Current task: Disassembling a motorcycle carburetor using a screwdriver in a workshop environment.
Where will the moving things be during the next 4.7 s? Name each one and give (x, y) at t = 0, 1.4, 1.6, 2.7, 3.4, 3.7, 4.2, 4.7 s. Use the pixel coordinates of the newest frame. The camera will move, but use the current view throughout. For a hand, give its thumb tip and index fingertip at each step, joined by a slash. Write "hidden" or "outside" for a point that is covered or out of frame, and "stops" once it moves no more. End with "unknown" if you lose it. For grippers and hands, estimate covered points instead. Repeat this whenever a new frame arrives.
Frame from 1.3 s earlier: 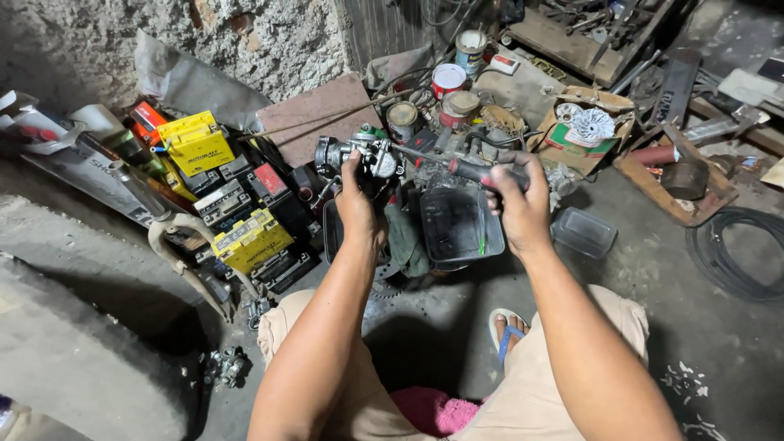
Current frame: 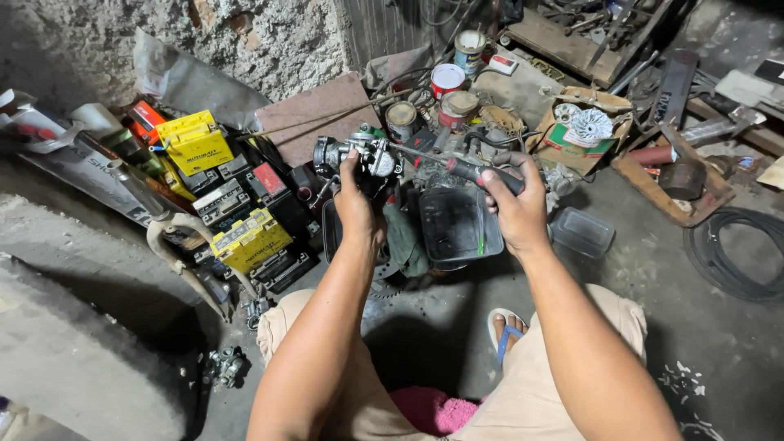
right hand: (486, 171)/(497, 161) (490, 166)/(499, 158) (500, 163)/(498, 159) (487, 170)/(499, 157) (489, 167)/(500, 155) (492, 166)/(500, 156) (505, 160)/(492, 165) (482, 171)/(494, 158)

